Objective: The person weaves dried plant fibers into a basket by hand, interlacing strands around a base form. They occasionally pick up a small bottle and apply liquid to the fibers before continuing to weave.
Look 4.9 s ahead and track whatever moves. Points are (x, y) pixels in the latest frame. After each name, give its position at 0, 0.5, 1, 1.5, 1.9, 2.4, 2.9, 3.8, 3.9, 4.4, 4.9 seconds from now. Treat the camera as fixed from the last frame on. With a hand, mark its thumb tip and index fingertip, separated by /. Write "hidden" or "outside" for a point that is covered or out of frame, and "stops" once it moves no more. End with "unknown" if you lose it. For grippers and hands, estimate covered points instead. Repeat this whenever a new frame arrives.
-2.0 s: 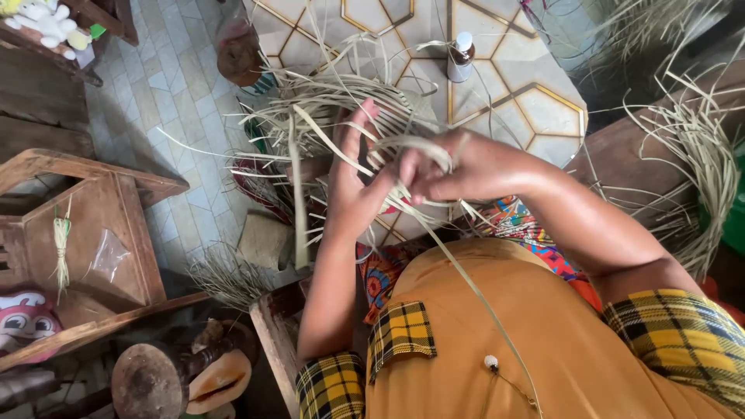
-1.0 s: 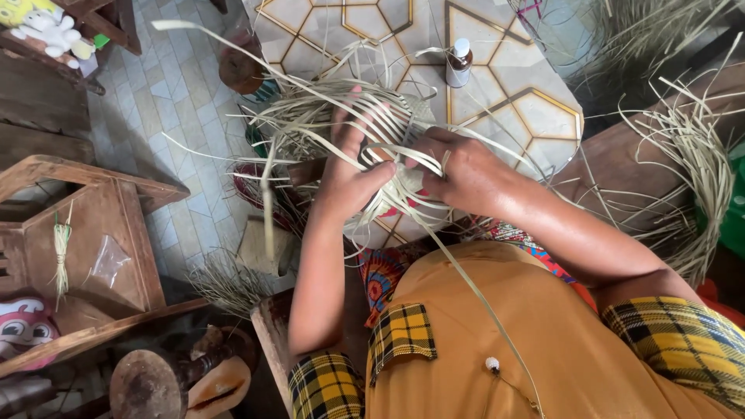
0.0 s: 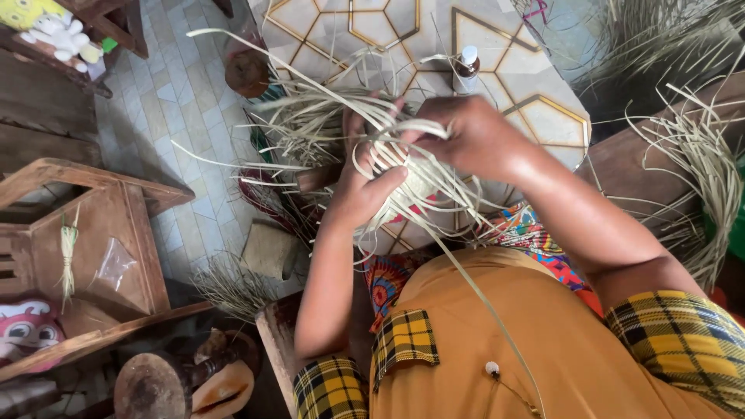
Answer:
partly woven fiber basket on a form: (396, 166) (405, 166) (406, 151) (403, 155) (407, 152) (408, 158) (406, 156) (412, 152) (414, 151) (418, 151) (413, 157)
left hand: (407, 169)/(406, 109) (404, 168)/(395, 107) (406, 165)/(400, 103) (407, 163)/(399, 104) (404, 159)/(391, 116) (407, 161)/(394, 111) (404, 161)/(395, 116) (408, 154)/(401, 107) (416, 153)/(413, 114) (414, 148)/(391, 85) (415, 152)/(398, 85)
right hand: (408, 151)/(405, 146) (419, 144)/(414, 131) (433, 183)/(430, 168) (427, 168)/(418, 177) (410, 127)/(398, 93) (398, 129)/(398, 122) (430, 166)/(437, 159) (421, 126)/(416, 120) (415, 138)/(409, 131) (434, 121)/(437, 120) (437, 169)/(454, 160)

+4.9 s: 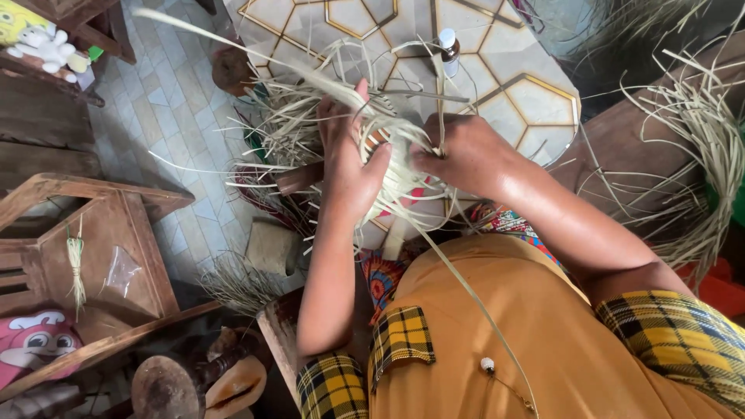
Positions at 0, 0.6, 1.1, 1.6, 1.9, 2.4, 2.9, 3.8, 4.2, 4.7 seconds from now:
partly woven fiber basket on a form: (387, 154) (398, 149) (393, 147) (399, 141) (394, 145) (399, 142) (404, 138) (394, 158) (396, 156) (401, 143)
left hand: (389, 147)/(362, 81) (391, 149)/(366, 84) (392, 140)/(369, 76) (394, 136)/(369, 78) (389, 139)/(366, 76) (393, 130)/(391, 80) (395, 117)/(381, 68) (389, 134)/(375, 69) (394, 134)/(377, 65) (385, 123)/(345, 52)
right hand: (412, 164)/(429, 153) (380, 112)/(399, 136) (381, 132)/(386, 126) (416, 160)/(416, 151) (420, 152)/(430, 145) (396, 102)/(377, 113) (390, 116)/(391, 117) (435, 169)/(474, 175) (411, 141)/(457, 145) (388, 100)/(393, 94)

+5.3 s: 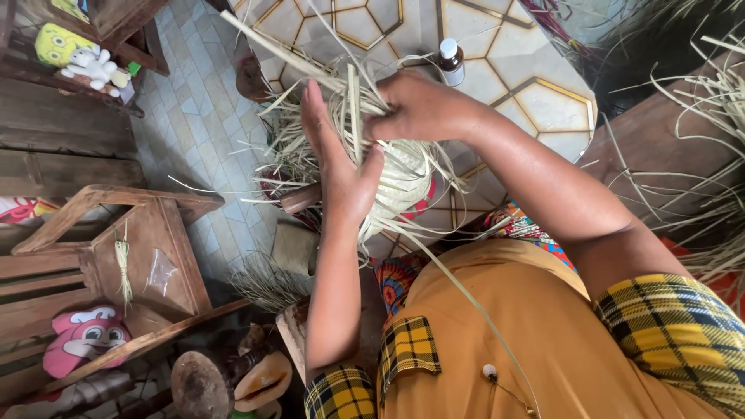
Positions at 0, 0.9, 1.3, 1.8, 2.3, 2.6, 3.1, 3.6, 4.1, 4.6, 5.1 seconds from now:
left hand: (372, 152)/(309, 89) (401, 131)/(312, 79) (383, 143)/(323, 68) (387, 144)/(318, 72) (360, 114)/(274, 76) (383, 105)/(275, 49) (383, 140)/(330, 50) (385, 131)/(338, 40) (366, 123)/(303, 54) (383, 113)/(308, 55) (391, 124)/(332, 42)
right hand: (368, 134)/(400, 123) (422, 140)/(418, 136) (419, 161)/(435, 170) (371, 127)/(400, 146) (370, 122)/(417, 115) (375, 127)/(381, 124) (381, 105)/(375, 103) (389, 126)/(389, 127) (376, 114)/(384, 103) (381, 122)/(386, 121) (414, 108)/(403, 99)

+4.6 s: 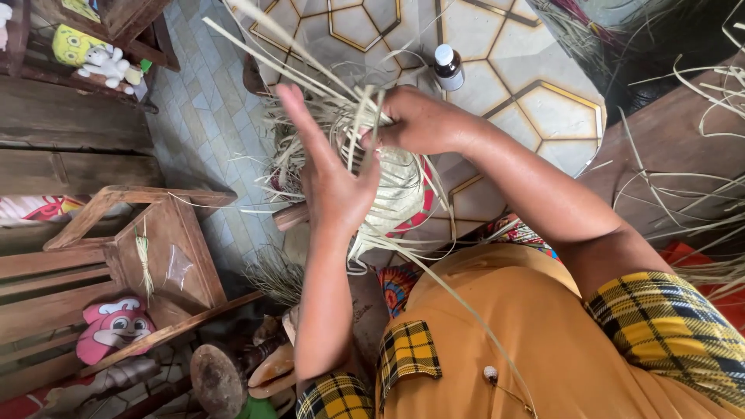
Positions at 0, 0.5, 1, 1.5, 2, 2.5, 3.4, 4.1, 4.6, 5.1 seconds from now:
partly woven fiber basket on a form: (382, 178) (382, 177) (383, 180) (376, 175) (329, 213) (349, 189) (366, 187) (363, 185) (356, 174) (364, 177)
small brown bottle with white cap: (447, 69) (447, 69) (447, 69) (447, 69) (447, 69) (447, 69) (447, 69) (447, 69) (444, 75) (459, 79)
left hand: (365, 140)/(278, 95) (376, 148)/(302, 79) (364, 154)/(361, 76) (235, 164)/(148, 138) (327, 265)/(328, 260) (293, 256)/(293, 257) (330, 227)/(315, 252) (384, 172)/(395, 141) (369, 235)/(379, 163) (423, 202)/(442, 160)
right hand: (366, 146)/(371, 144) (394, 138)/(384, 127) (448, 224)/(435, 218) (560, 248)/(531, 244) (345, 263)/(330, 238) (312, 251)/(324, 251) (426, 168)/(426, 180) (433, 131)/(433, 131) (413, 81)/(415, 62) (428, 83)/(431, 65)

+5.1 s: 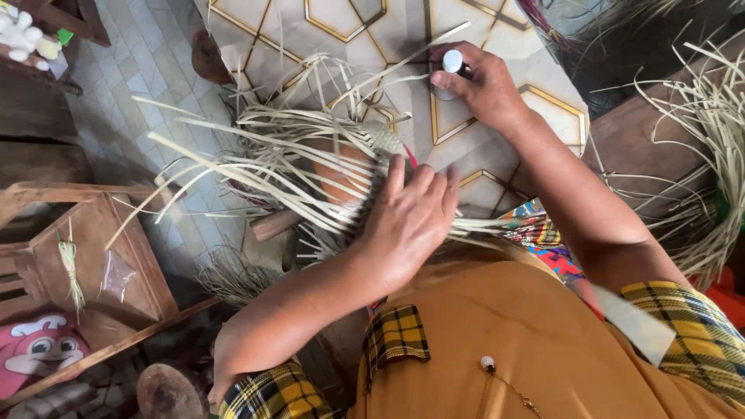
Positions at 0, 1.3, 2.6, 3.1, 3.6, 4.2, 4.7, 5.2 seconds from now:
partly woven fiber basket on a form: (367, 180) (373, 197) (367, 179) (368, 179) (358, 189) (365, 188) stops
small brown bottle with white cap: (451, 76) (483, 104) (447, 155) (555, 109) (532, 128) (502, 153) (432, 197) (418, 209)
left hand: (431, 208)/(456, 163) (377, 147)/(377, 131) (295, 88)/(309, 97) (293, 92)/(273, 82) (294, 101)/(295, 96) (295, 104)/(296, 87) (301, 101)/(288, 73) (296, 104)/(289, 74)
right hand: (431, 78)/(433, 59) (474, 101)/(472, 93) (458, 125)/(434, 132) (526, 84)/(557, 67) (376, 202)/(375, 200) (489, 141)/(500, 156) (425, 206)/(415, 207) (394, 207)/(393, 222)

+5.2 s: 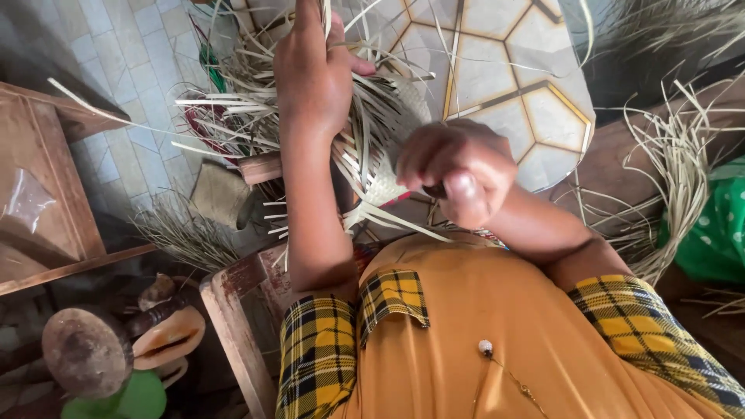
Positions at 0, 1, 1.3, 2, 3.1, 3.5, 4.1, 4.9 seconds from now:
partly woven fiber basket on a form: (384, 145) (374, 145) (380, 146) (383, 142) (404, 104) (402, 110) (409, 119) (398, 125)
small brown bottle with white cap: (436, 184) (425, 212) (411, 234) (475, 160) (470, 21) (453, 12) (465, 33) (457, 52)
left hand: (328, 30)/outside (330, 28)/(325, 20) (327, 32)/(320, 9) (340, 8)/(342, 16) outside outside outside (343, 0)/(345, 11)
right hand: (456, 170)/(437, 190) (453, 225)/(430, 220) (426, 266)/(403, 253) (507, 137)/(465, 161) outside outside outside outside/(451, 14)

